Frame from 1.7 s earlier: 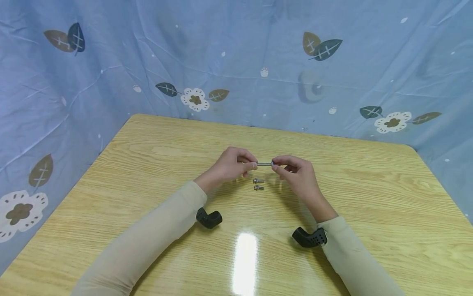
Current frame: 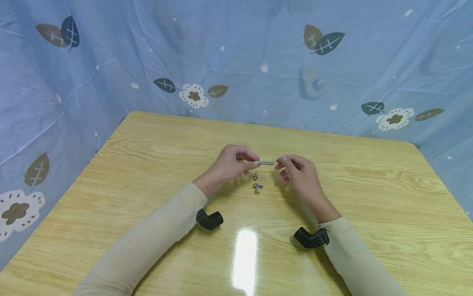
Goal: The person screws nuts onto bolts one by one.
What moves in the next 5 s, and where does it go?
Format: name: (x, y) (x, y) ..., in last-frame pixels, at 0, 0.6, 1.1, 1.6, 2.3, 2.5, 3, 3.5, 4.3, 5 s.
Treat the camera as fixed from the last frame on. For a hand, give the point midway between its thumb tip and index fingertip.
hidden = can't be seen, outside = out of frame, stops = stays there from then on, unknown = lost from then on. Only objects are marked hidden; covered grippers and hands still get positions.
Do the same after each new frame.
long silver bolt: (265, 163) (258, 163) (251, 169) (239, 188) (232, 199) (233, 198) (242, 193) (254, 183) (263, 176) (265, 176)
silver hex nut: (257, 191) (257, 191) (257, 191) (257, 191) (248, 211) (249, 210) (256, 193) (265, 183) (272, 177) (275, 176)
left hand: (260, 163) (254, 164) (246, 170) (234, 187) (226, 199) (227, 199) (236, 192) (247, 183) (256, 177) (259, 177)
right hand: (281, 160) (278, 164) (269, 176) (258, 201) (246, 215) (246, 214) (257, 196) (266, 183) (274, 178) (277, 172)

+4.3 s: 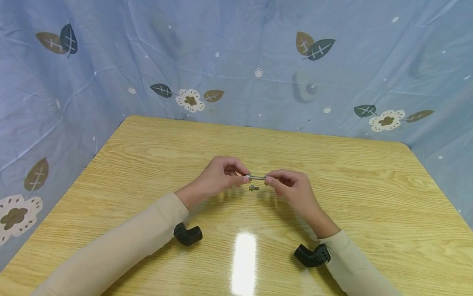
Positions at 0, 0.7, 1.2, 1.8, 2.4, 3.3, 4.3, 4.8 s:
left hand: (250, 178) (253, 178) (254, 173) (254, 171) stops

